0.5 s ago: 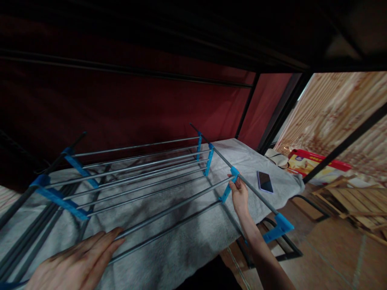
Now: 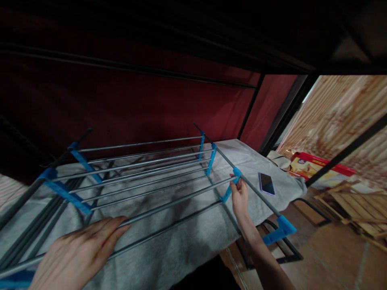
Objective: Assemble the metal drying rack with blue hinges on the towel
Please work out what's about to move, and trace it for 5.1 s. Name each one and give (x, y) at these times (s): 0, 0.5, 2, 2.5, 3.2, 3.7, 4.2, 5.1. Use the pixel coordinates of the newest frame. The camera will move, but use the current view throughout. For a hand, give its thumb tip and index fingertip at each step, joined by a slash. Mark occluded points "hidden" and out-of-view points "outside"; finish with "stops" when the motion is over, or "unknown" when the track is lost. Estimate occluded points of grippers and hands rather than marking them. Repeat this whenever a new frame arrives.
metal drying rack with blue hinges: (158, 193) (160, 202) (142, 209) (144, 209) (143, 210) (149, 207) (155, 195) (162, 197)
gray metal rod: (154, 211) (167, 213) (150, 218) (148, 219) (150, 220) (162, 211) (151, 211) (151, 211)
left hand: (124, 233)/(124, 221) (127, 238)/(126, 226) outside outside/(5, 265) outside/(13, 260) outside outside/(6, 262) outside/(67, 274)
right hand: (232, 181)/(232, 174) (221, 202)/(224, 184) (16, 272)/outside (8, 279)/outside (3, 280)/(32, 265) outside/(22, 267) (113, 266)/(105, 264) (147, 247)/(147, 247)

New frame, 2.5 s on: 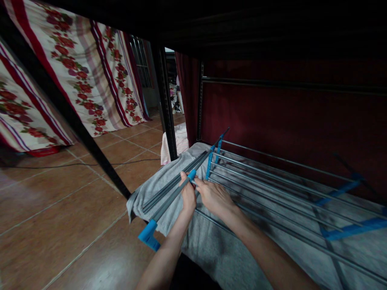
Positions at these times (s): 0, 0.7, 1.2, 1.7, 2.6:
gray metal rod: (267, 222) (267, 223) (280, 227) (267, 217) (267, 217)
left hand: (182, 173)/(194, 179) (183, 172)/(196, 179) (183, 172)/(191, 181) (187, 178)/(191, 177) (190, 211)/(193, 200)
right hand: (199, 187)/(194, 180) (199, 187)/(200, 187) (194, 186)/(198, 185) (232, 228)/(225, 221) (230, 233)/(227, 232)

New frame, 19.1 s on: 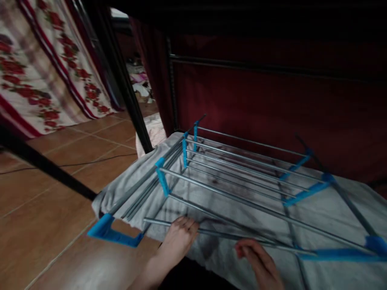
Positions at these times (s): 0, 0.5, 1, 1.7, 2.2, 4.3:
gray metal rod: (224, 235) (223, 218) (225, 218) (221, 218) (220, 215) (231, 218)
left hand: (196, 231)/(197, 232) (197, 212)/(203, 205) (158, 177)/(168, 183) (157, 177)/(169, 186) (158, 178)/(166, 183) (160, 176)/(163, 181)
right hand: (245, 249)/(237, 250) (237, 227)/(228, 216) (234, 228)/(228, 217) (196, 211)/(191, 200) (173, 193)/(169, 192) (167, 190)/(166, 188)

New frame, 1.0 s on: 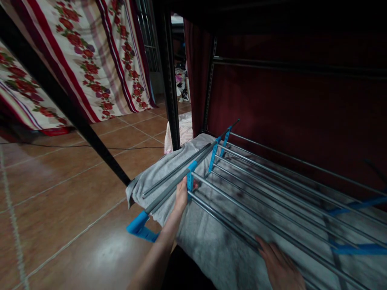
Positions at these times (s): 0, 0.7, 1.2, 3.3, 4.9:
gray metal rod: (251, 240) (250, 240) (248, 236) (261, 243) (257, 244)
right hand: (262, 255)/(255, 240) (220, 223)/(216, 209) (197, 196)/(193, 193) (192, 191)/(191, 188) (193, 196)/(193, 190)

